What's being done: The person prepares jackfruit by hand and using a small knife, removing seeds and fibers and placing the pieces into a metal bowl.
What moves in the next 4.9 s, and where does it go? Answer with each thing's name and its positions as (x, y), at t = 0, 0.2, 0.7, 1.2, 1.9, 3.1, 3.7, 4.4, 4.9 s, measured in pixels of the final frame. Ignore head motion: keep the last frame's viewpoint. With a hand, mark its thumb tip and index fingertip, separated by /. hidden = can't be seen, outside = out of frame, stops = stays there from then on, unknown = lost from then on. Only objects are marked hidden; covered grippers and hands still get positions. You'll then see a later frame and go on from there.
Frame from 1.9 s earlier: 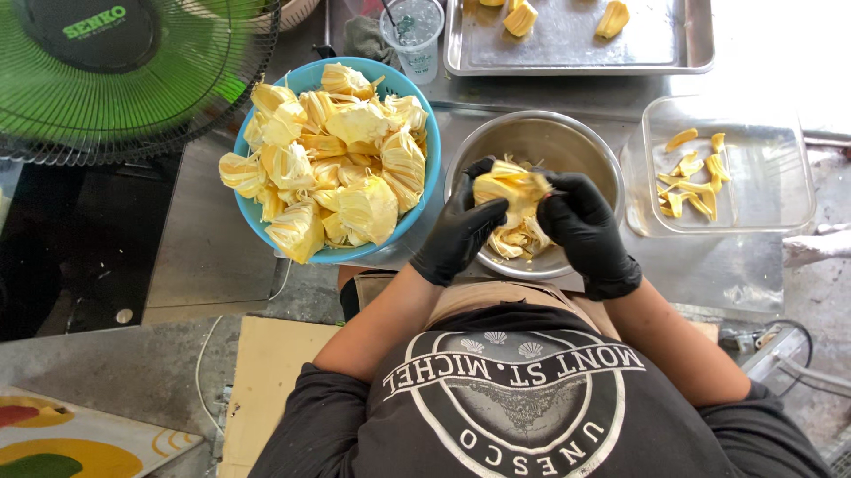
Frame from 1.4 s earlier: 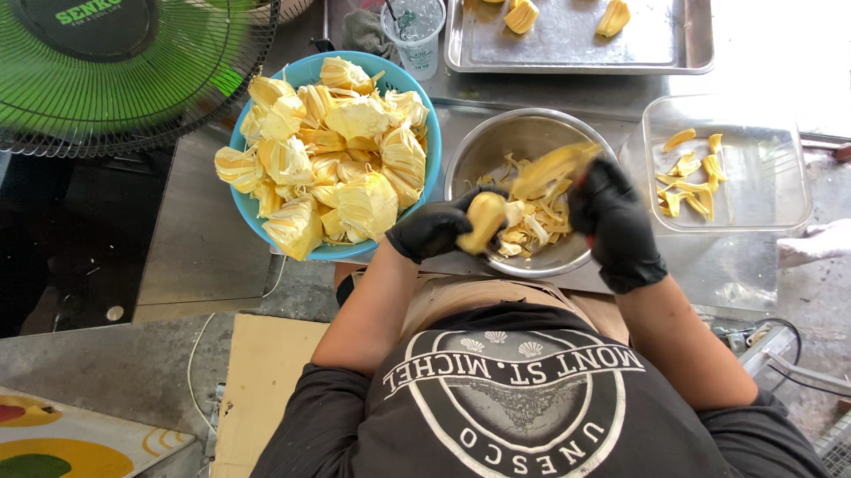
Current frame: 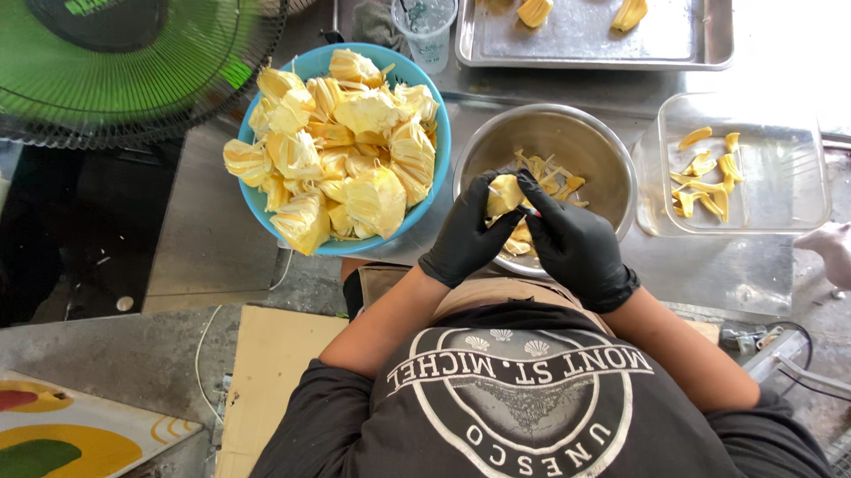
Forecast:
small red-handled knife: (528, 208) (520, 204) (545, 201) (566, 199) (596, 183) (562, 195) (589, 196) (559, 202) (624, 171)
yellow jackfruit pod: (504, 197) (510, 202) (509, 209) (459, 162) (478, 171) (513, 194) (496, 182) (501, 182) (501, 187)
left hand: (519, 213)/(507, 179) (523, 221)/(515, 186) (517, 231)/(518, 189) (438, 170)/(460, 147) (463, 177)/(481, 155) (519, 215)/(514, 185) (478, 183)/(503, 165) (499, 192)/(493, 174) (488, 193)/(496, 174)
right hand: (530, 221)/(521, 176) (531, 219)/(522, 176) (538, 220)/(528, 193) (580, 186)/(575, 202) (569, 186)/(569, 161) (534, 205)/(534, 170) (569, 207)/(572, 195) (524, 203)/(529, 185) (601, 163)/(609, 161)

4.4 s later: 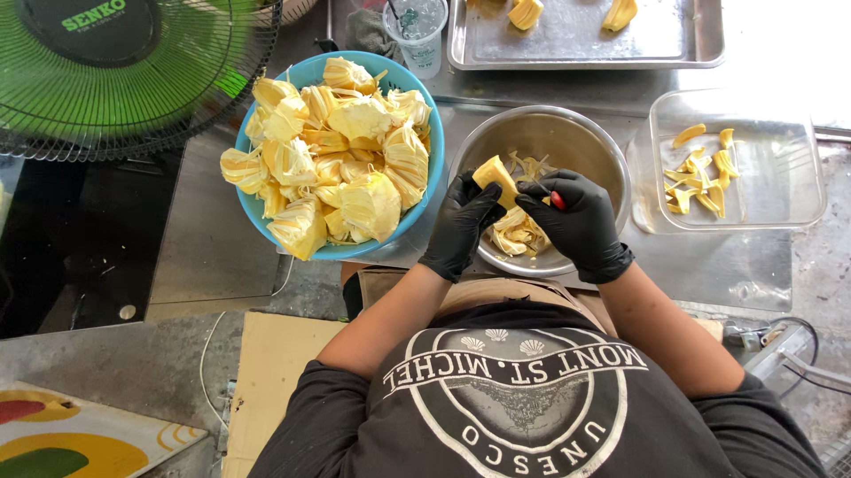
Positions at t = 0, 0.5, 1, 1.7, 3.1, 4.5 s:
small red-handled knife: (553, 199) (618, 167) (576, 200) (587, 190) (554, 159) (566, 224)
yellow jackfruit pod: (496, 181) (496, 186) (503, 186) (498, 134) hidden hidden
pale fibrous jackfruit chunk: (359, 117) (359, 117) (359, 117) (359, 117) (512, 158) (504, 182)
left hand: (494, 190)/(488, 173) (484, 191)/(491, 173) (497, 209)/(497, 168) (479, 136)/(494, 130) (515, 184)/(515, 79) (500, 186)/(505, 171)
right hand: (519, 201)/(523, 182) (594, 159)/(602, 157) (554, 207)/(547, 176) (558, 190)/(567, 190) (516, 183)/(517, 129) (567, 185)/(538, 196)

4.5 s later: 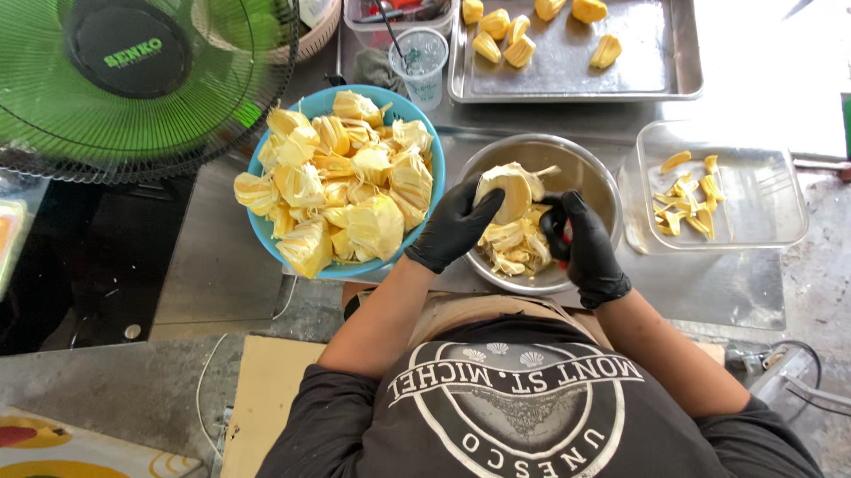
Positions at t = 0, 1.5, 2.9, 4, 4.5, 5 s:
small red-handled knife: (565, 234) (599, 230) (602, 234) (550, 209) (561, 209) (599, 193)
pale fibrous jackfruit chunk: (507, 191) (551, 231) hidden hidden hidden hidden
small yellow jackfruit strip: hidden (576, 219) (583, 195) (543, 211) (490, 177) (558, 196)
left hand: (503, 195)/(507, 182) (554, 240)/(568, 204) (584, 208)/(593, 185) (533, 220)/(535, 213) (477, 179)/(485, 167) (540, 204)/(545, 171)
right hand: (565, 196)/(539, 208) (579, 236)/(573, 238) (599, 213)/(588, 214) (561, 213)/(550, 216) (570, 198)/(552, 211) (577, 198)/(578, 182)

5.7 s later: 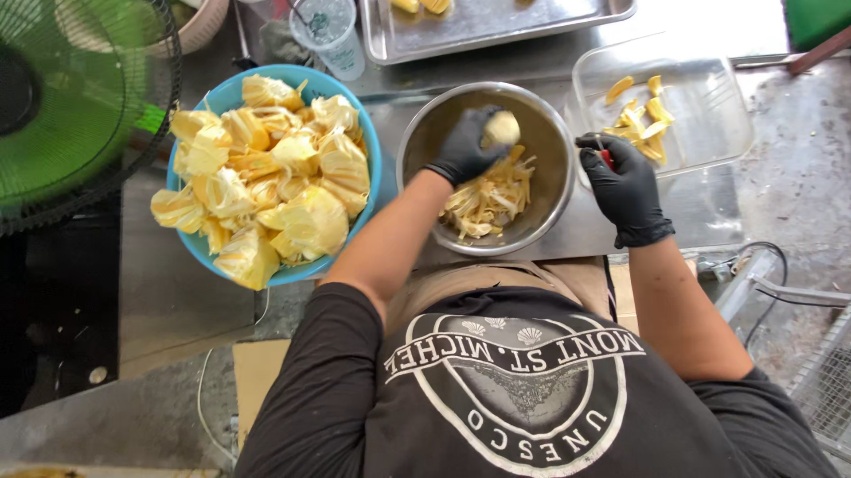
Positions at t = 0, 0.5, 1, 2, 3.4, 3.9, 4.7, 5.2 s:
small red-handled knife: (605, 155) (506, 156) (482, 187) hidden hidden (462, 207) (487, 194) (501, 187)
pale fibrous jackfruit chunk: (501, 129) (464, 159) (448, 172) (460, 191) (444, 188) (448, 185) (444, 195) (427, 164)
left hand: (505, 153)/(499, 113) (466, 148)/(463, 129) (423, 153)/(442, 152) (448, 172)/(456, 164) (468, 210)/(454, 156) (460, 202)/(454, 163) (459, 218)/(448, 166) (437, 189)/(436, 159)
right hand: (584, 153)/(583, 140) (483, 161)/(477, 131) (489, 201)/(480, 148) (487, 187)/(464, 138) (503, 188)/(490, 152) (473, 217)/(457, 164) (470, 209)/(447, 172) (506, 172)/(494, 173)

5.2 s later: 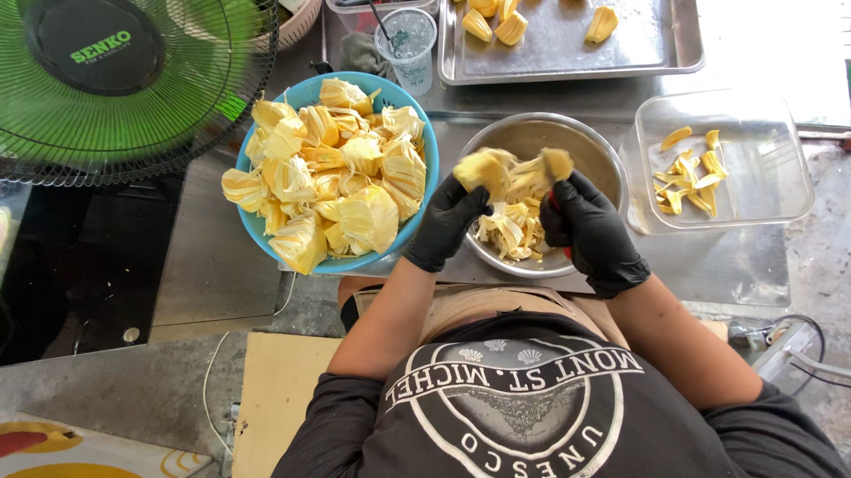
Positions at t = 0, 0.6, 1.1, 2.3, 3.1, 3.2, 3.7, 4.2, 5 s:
small red-handled knife: (553, 202) (558, 197) (562, 194) (509, 211) (564, 201) (576, 203) (550, 213) (570, 205) (571, 202)
pale fibrous jackfruit chunk: (483, 173) (480, 164) (513, 196) (509, 216) (452, 188) (445, 183) (494, 196) (481, 197) (500, 213)
left hand: (489, 196)/(491, 169) (485, 189)/(474, 148) (509, 215)/(520, 187) (517, 236)/(526, 194) (462, 194)/(483, 174) (452, 172)/(461, 169) (517, 199)/(517, 187) (503, 191)/(494, 182) (522, 223)/(509, 214)
right hand: (561, 188)/(548, 188) (553, 197)/(543, 191) (538, 194)/(535, 194) (521, 224)/(511, 184) (578, 177)/(566, 191) (588, 177)/(572, 183) (530, 215)/(527, 203) (540, 215)/(539, 200) (539, 206)/(534, 198)

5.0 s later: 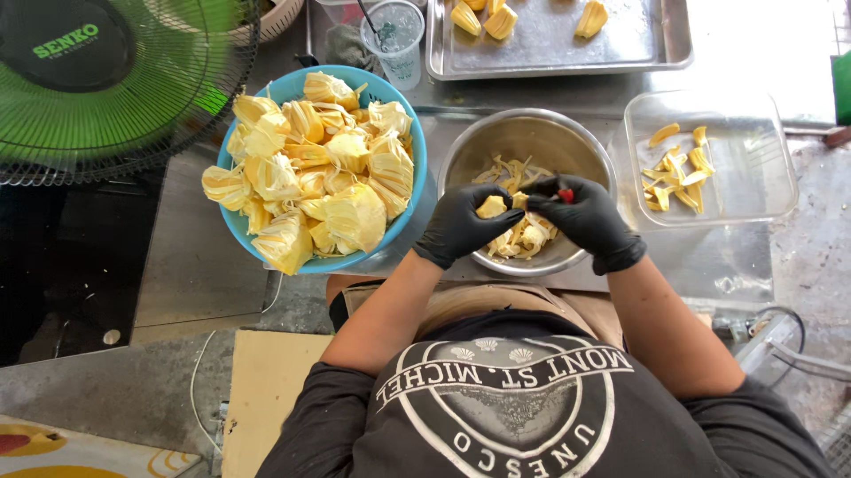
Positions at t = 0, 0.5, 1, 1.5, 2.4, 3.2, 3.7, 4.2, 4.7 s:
small red-handled knife: (565, 194) (574, 171) (735, 148) (573, 192) (608, 179) (526, 201) (510, 181) (536, 189) (554, 194)
pale fibrous jackfruit chunk: (493, 206) (500, 197) (487, 176) (453, 160) (484, 176) (497, 176) (495, 180) (461, 162) (492, 100)
left hand: (516, 217)/(502, 207) (521, 204)/(512, 193) (476, 163)/(504, 155) (430, 143)/(460, 132) (492, 184)/(498, 166) (509, 200)/(497, 150) (511, 199)/(497, 161) (448, 164)/(460, 127) (483, 92)/(500, 91)
right hand: (533, 199)/(528, 190) (541, 195)/(543, 188) (738, 131)/(741, 135) (545, 196)/(538, 181) (570, 171)/(570, 160) (535, 215)/(535, 174) (521, 201)/(515, 164) (584, 169)/(569, 151) (533, 201)/(535, 177)

